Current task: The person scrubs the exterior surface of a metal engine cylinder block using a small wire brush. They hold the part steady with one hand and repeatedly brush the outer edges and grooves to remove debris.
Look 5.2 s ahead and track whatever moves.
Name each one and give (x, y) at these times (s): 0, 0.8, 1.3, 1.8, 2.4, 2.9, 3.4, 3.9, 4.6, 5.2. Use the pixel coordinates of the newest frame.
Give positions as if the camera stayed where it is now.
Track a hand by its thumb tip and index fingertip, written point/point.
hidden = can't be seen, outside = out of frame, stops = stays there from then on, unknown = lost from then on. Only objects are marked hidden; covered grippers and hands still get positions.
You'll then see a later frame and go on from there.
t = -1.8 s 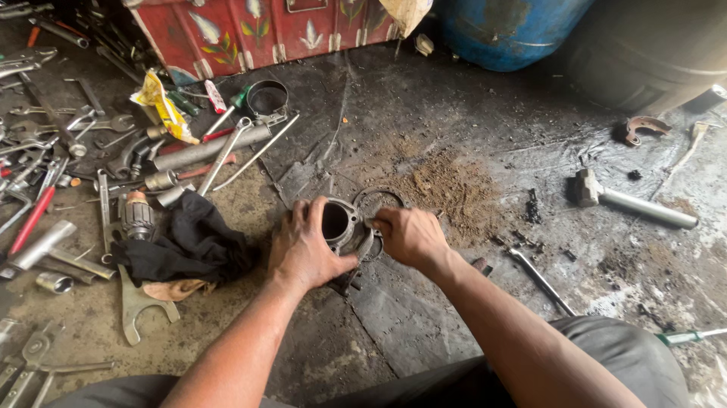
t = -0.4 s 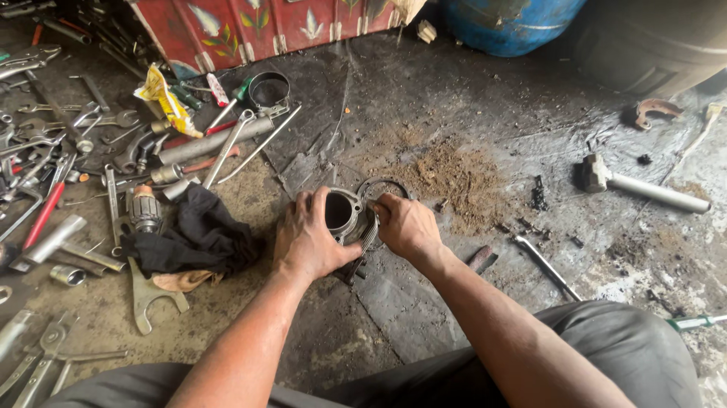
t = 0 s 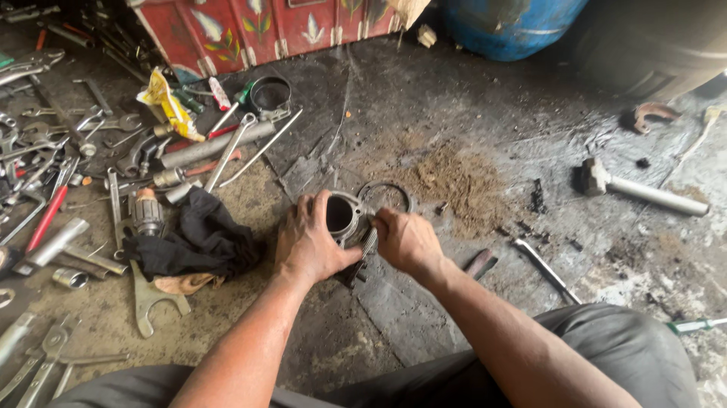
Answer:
small wire brush: (370, 218) (373, 222) (369, 236) (374, 230) (374, 226) (384, 209) (368, 202) (368, 203) (385, 201) (372, 220)
right hand: (380, 219)/(383, 231) (376, 221)/(381, 227) (371, 237)/(377, 232) (375, 234)/(384, 237) (372, 231)/(381, 228) (389, 207)/(391, 210) (375, 198)/(377, 201) (375, 200)/(377, 199) (394, 197)/(392, 204) (379, 220)/(384, 233)

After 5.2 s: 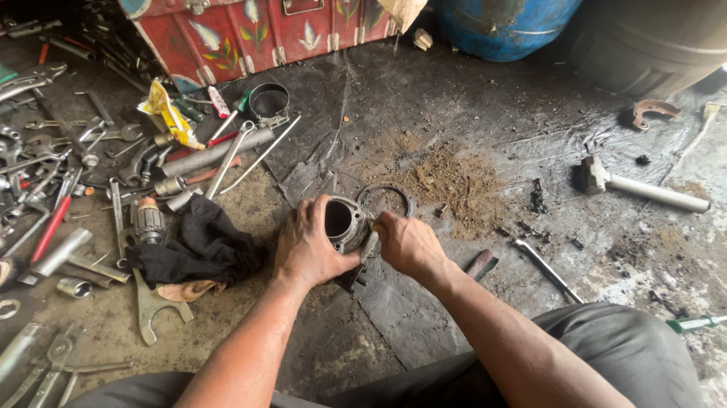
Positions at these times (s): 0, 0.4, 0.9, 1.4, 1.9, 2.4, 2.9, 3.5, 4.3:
metal engine cylinder block: (348, 229) (346, 227) (350, 227) (349, 229) (349, 228) (351, 230) (362, 225) (359, 224) (356, 223)
small wire brush: (371, 222) (372, 226) (375, 227) (381, 226) (387, 213) (395, 217) (392, 213) (381, 225) (370, 238)
left hand: (356, 254)/(321, 192) (354, 255)/(320, 193) (358, 251)/(325, 191) (355, 250)/(320, 193) (359, 242)/(320, 187) (332, 270)/(353, 200) (354, 267)/(356, 183) (364, 261)/(359, 186) (357, 266)/(356, 187)
right hand: (379, 222)/(384, 234) (379, 228)/(385, 239) (381, 226)/(388, 243) (383, 224)/(388, 231) (395, 211)/(395, 215) (402, 219)/(404, 220) (396, 214)/(399, 220) (384, 222)/(393, 233) (380, 236)/(387, 237)

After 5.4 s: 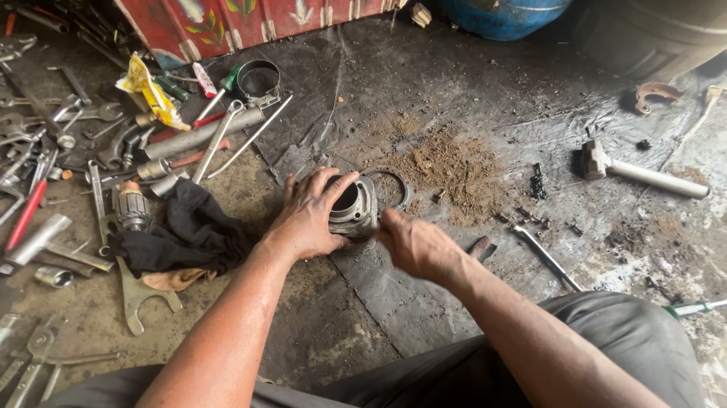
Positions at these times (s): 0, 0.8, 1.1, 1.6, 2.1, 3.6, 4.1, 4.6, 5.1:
metal engine cylinder block: (353, 212) (354, 213) (353, 213) (353, 213) (351, 214) (350, 213) (352, 213) (351, 210) (332, 205)
small wire brush: (373, 230) (376, 223) (373, 232) (368, 234) (372, 231) (371, 227) (372, 228) (372, 229) (358, 213)
left hand: (347, 251)/(354, 171) (342, 250)/(354, 174) (342, 248)/(354, 173) (341, 248)/(354, 173) (343, 250)/(352, 174) (339, 249)/(352, 172) (342, 250)/(353, 173) (337, 246)/(351, 172) (319, 247)/(333, 170)
right hand: (380, 227)/(392, 236) (378, 222)/(394, 227) (377, 226)/(391, 234) (373, 235)/(387, 231) (378, 231)/(393, 238) (374, 223)/(387, 228) (383, 223)/(394, 231) (373, 230)/(386, 219) (361, 220)/(374, 216)

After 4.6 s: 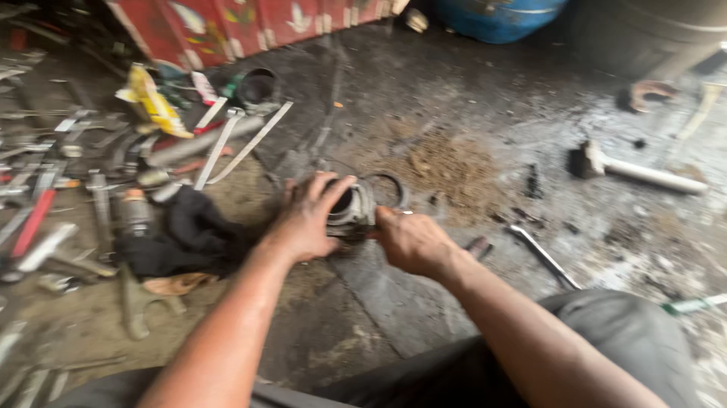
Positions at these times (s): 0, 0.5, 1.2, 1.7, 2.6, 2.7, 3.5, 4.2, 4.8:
metal engine cylinder block: (350, 213) (332, 209) (350, 215) (353, 220) (355, 221) (358, 220) (358, 216) stops
small wire brush: (370, 231) (357, 216) (403, 189) (396, 203) (383, 192) (382, 200) (385, 219) (415, 216) (383, 213)
left hand: (337, 248)/(349, 176) (319, 250)/(332, 174) (365, 209)/(311, 160) (360, 224)/(343, 188) (343, 259)/(356, 183) (346, 259)/(362, 182) (355, 251)/(361, 179) (359, 248)/(356, 180) (359, 245)/(359, 177)
right hand: (371, 233)/(384, 222) (359, 223)/(373, 219) (399, 188)/(413, 193) (402, 205)/(400, 203) (392, 191)/(383, 186) (389, 198)/(384, 195) (394, 216)/(388, 215) (411, 216)/(412, 217) (389, 214)/(395, 218)

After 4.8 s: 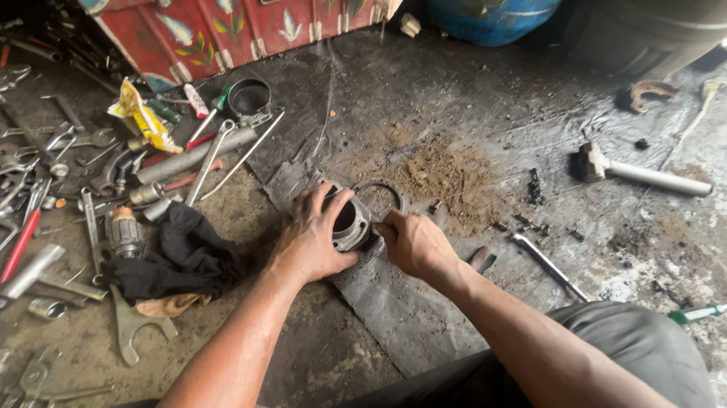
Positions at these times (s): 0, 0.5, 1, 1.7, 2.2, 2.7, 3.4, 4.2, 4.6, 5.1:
small wire brush: (376, 226) (374, 232) (375, 234) (373, 239) (375, 234) (380, 201) (365, 206) (361, 211) (368, 226) (363, 231)
left hand: (353, 259)/(350, 189) (351, 261)/(348, 191) (353, 256)/(351, 189) (352, 258)/(349, 190) (352, 258)/(350, 188) (362, 270)/(340, 176) (333, 281)/(337, 177) (333, 278)/(336, 183) stops
right hand: (383, 227)/(389, 230) (379, 231)/(387, 241) (377, 233)/(386, 244) (377, 244)/(387, 248) (378, 237)/(386, 251) (392, 198)/(375, 193) (376, 203)/(373, 205) (363, 209)/(369, 219) (369, 221)/(374, 228) (367, 224)/(375, 233)

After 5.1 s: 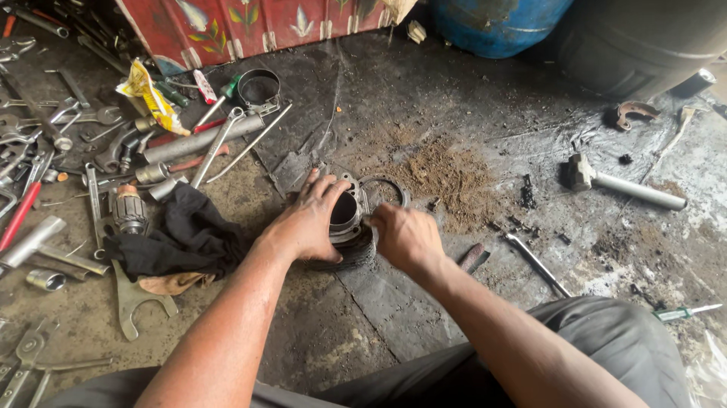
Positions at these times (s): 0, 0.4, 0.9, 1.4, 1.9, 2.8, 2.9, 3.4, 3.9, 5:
small wire brush: (368, 220) (369, 202) (370, 212) (371, 218) (398, 199) (366, 199) (366, 223) (369, 214) (368, 221) (370, 207)
right hand: (373, 213)/(379, 223) (371, 205)/(384, 214) (375, 212)/(381, 215) (373, 212)/(375, 214) (405, 202)/(404, 200) (369, 200)/(375, 207) (370, 219)/(376, 226) (373, 211)/(375, 223) (370, 217)/(375, 222) (377, 204)/(379, 214)

